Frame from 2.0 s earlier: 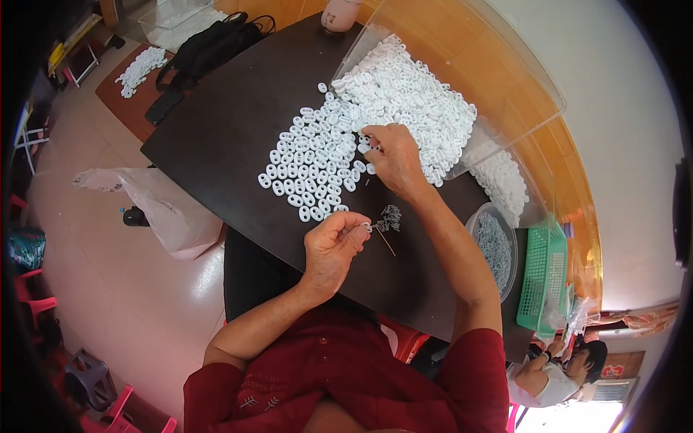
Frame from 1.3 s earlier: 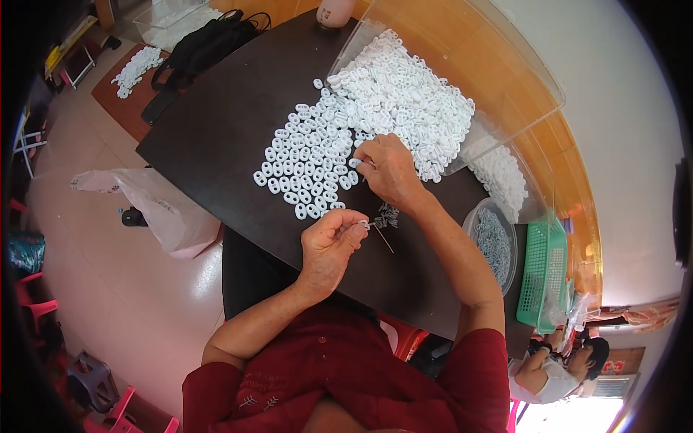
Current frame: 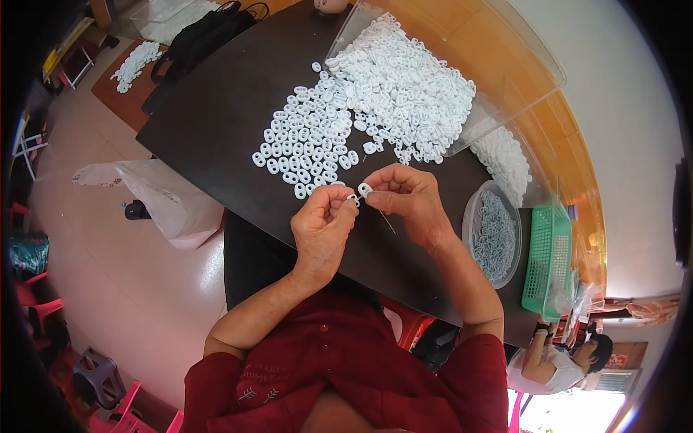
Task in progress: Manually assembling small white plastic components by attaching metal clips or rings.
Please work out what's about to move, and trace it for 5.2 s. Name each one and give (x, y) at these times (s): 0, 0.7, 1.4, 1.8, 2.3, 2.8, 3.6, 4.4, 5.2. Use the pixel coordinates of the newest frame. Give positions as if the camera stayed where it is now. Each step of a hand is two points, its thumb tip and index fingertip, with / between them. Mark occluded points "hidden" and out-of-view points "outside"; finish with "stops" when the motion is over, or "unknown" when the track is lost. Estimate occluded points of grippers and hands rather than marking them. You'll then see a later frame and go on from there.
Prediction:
small white plastic insert with spring: (353, 199) (357, 199) (362, 203) (365, 207) (367, 207) (364, 209) hidden hidden hidden
white oval two-hole plastic shell: (365, 189) (363, 196) (364, 196) (366, 199) (369, 199) (366, 201) (360, 207) (503, 161) hidden
left hand: (353, 201)/(353, 195) (360, 206)/(362, 183) (360, 201)/(364, 182) (359, 204)/(365, 184) (358, 203)/(363, 184) (352, 204)/(360, 191) (348, 204)/(357, 199) (354, 182)/(362, 173) (370, 151)/(366, 146)
right hand: (371, 198)/(367, 183) (369, 204)/(367, 193) (365, 212)/(368, 188) (368, 210)/(377, 189) (364, 214)/(376, 187) (362, 215)/(374, 192) (358, 216)/(369, 200) (499, 168)/(506, 163) (531, 156)/(535, 148)

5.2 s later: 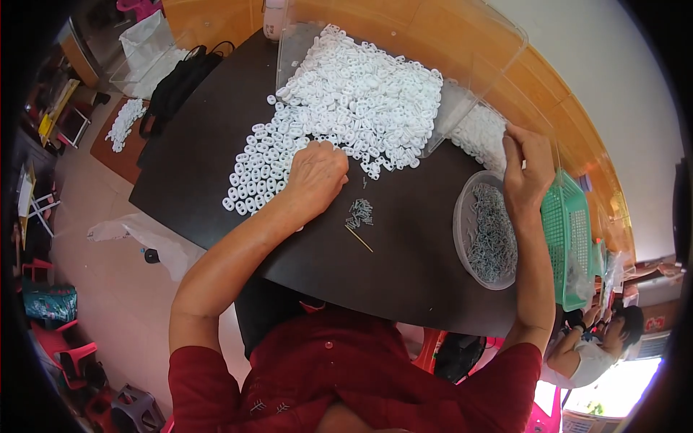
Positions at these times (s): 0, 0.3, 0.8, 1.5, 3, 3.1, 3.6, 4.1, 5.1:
white plastic cord lock: hidden (341, 163) (338, 182) (335, 194) (368, 210) (429, 173) hidden hidden hidden
tiny metal spring: hidden hidden hidden hidden (326, 181) (326, 181) (326, 181) (339, 179) (367, 175)
left hand: (339, 170)/(334, 167) (332, 159)/(324, 162) (333, 180)/(338, 178) (332, 196)/(332, 183) (332, 211)/(334, 191) (319, 207)/(322, 188) (310, 187)/(314, 177) (296, 163)/(298, 155) (320, 149)/(323, 146)
right hand: (512, 137)/(514, 128) (426, 169)/(422, 161) (343, 186)/(342, 174) (342, 204)/(338, 186) (371, 216)/(380, 202) (428, 181)/(443, 166) (536, 127)/(542, 120) (336, 183)/(330, 175) (377, 177)/(381, 175)

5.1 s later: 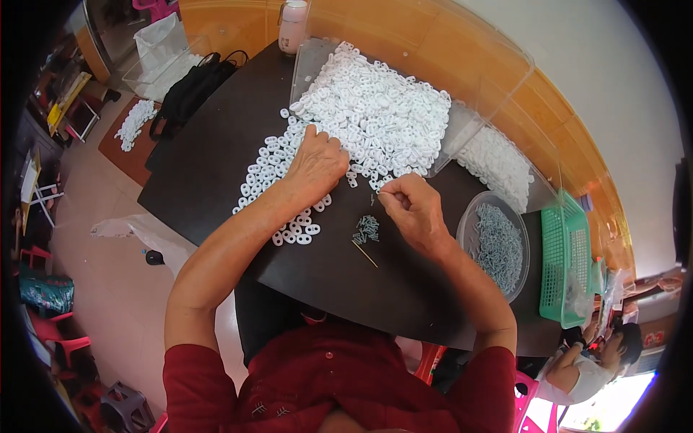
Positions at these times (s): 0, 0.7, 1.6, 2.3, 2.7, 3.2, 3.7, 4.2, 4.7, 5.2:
small white plastic insert: hidden hidden (342, 188) (340, 223) (340, 223) (334, 232) (336, 236) (336, 238) stops
tiny metal spring: (377, 193) (375, 193) hidden hidden hidden (331, 236) (327, 240) (326, 242) stops
left hand: (330, 165)/(333, 162) (337, 180)/(341, 178) (334, 187)/(338, 182) (334, 225)/(334, 221) (338, 227)/(338, 219) (332, 231)/(335, 226) (334, 236)/(338, 231) (336, 240)/(339, 233) (335, 246)/(338, 237) (331, 245)/(337, 235)
right hand: (385, 195)/(388, 193) (384, 198)/(383, 191) (378, 205)/(376, 199) (355, 230)/(351, 222) (351, 226)/(346, 219) (351, 234)/(350, 218) (350, 238)/(345, 224) (348, 241)/(345, 227) stops

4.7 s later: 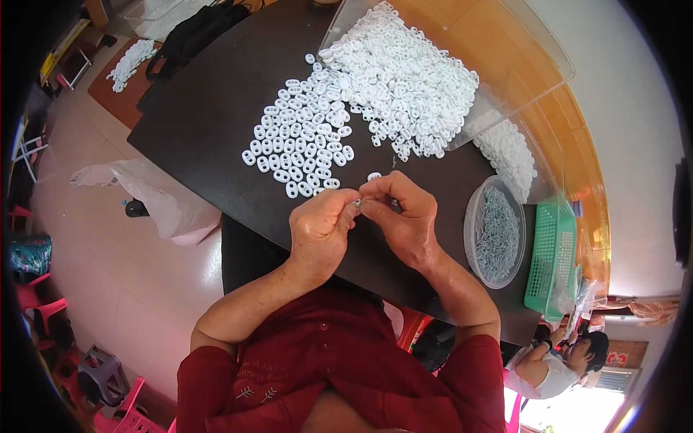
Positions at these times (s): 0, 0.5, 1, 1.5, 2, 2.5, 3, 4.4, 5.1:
small white plastic insert: (356, 202) (351, 200) (342, 200) (342, 199) (347, 200) (348, 202) (345, 203) (390, 224) (388, 212)
white oval two-hole plastic shell: (374, 176) (374, 176) (374, 176) (374, 177) (366, 187) (363, 191) (359, 194) (392, 215) (389, 203)
left hand: (355, 205)/(359, 196) (350, 204)/(356, 194) (340, 203)/(345, 192) (339, 202)/(345, 188) (344, 200)/(350, 191) (348, 204)/(350, 193) (345, 203)/(346, 193) (382, 219)/(383, 196) (382, 210)/(384, 188)
right hand: (366, 204)/(366, 189) (363, 203)/(362, 186) (397, 181)/(395, 167) (380, 177)/(382, 172) (373, 188)/(370, 174) (370, 193)/(368, 179) (367, 196)/(364, 182) (393, 229)/(398, 202) (385, 221)/(393, 193)

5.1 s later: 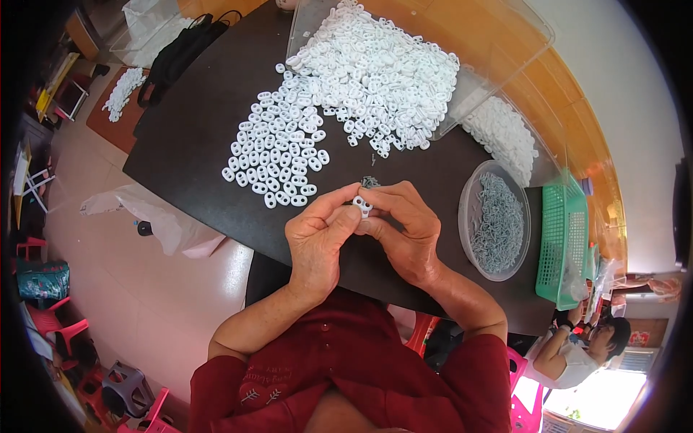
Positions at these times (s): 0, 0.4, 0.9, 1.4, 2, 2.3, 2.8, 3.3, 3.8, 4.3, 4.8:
small white plastic insert: (364, 213) (370, 217) (382, 219) (382, 218) (377, 222) (372, 226) hidden hidden hidden hidden hidden
white oval two-hole plastic shell: (362, 204) (370, 208) (383, 210) (383, 211) (377, 215) (372, 219) (371, 224) (370, 217) (369, 220) (365, 224) (366, 227)
left hand: (355, 212)/(358, 188) (362, 215)/(367, 198) (372, 218)/(376, 197) (375, 216)/(379, 199) (369, 220)/(374, 204) (365, 224)/(369, 207) (365, 225)/(369, 208) (361, 220)/(369, 203) (358, 220)/(367, 205) (355, 225)/(363, 209) (355, 223)/(362, 213)
right hand: (363, 222)/(365, 194) (367, 225)/(374, 203) (381, 228)/(388, 201) (379, 228)/(388, 203) (375, 231)/(383, 206) (370, 232)/(379, 207) (366, 234)/(376, 212) (366, 230)/(378, 207) (366, 230)/(377, 209) (361, 234)/(373, 213) (361, 233)/(371, 216)

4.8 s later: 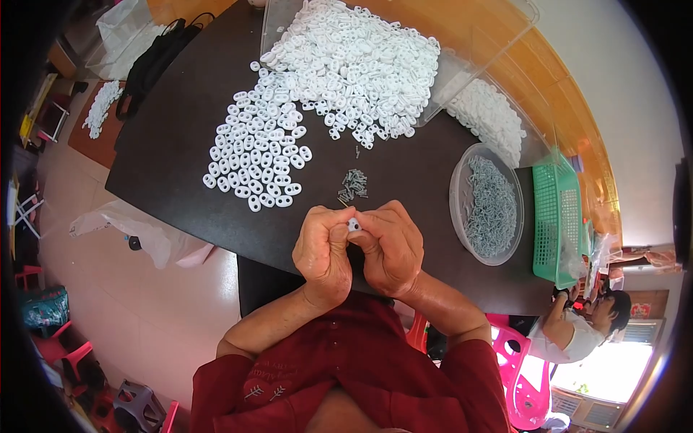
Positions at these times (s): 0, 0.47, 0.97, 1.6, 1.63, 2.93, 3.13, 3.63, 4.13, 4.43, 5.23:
white oval two-hole plastic shell: (354, 225) (412, 192) hidden hidden hidden hidden hidden hidden hidden hidden hidden
tiny metal spring: hidden hidden hidden (355, 154) (355, 154) (355, 154) (352, 157) (354, 156) (341, 189) (340, 190) (339, 194)
left hand: (342, 222)/(349, 211) (351, 217)/(355, 194) (314, 165)/(319, 153) (327, 138)/(336, 135) (326, 138)/(337, 134) (319, 185)/(316, 187) (323, 186)/(319, 186) (321, 177)/(319, 170) (330, 186)/(336, 185) (328, 187)/(335, 187) (330, 191)/(334, 192)
right hand: (350, 231)/(359, 213) (417, 200)/(422, 192) (474, 136)/(471, 125) (392, 154)/(389, 146) (392, 155)/(389, 147) (368, 149)/(359, 147) (362, 152)/(358, 151) (361, 157)/(364, 152) (351, 190)/(344, 181) (349, 193)/(345, 186) (344, 196)/(342, 186)

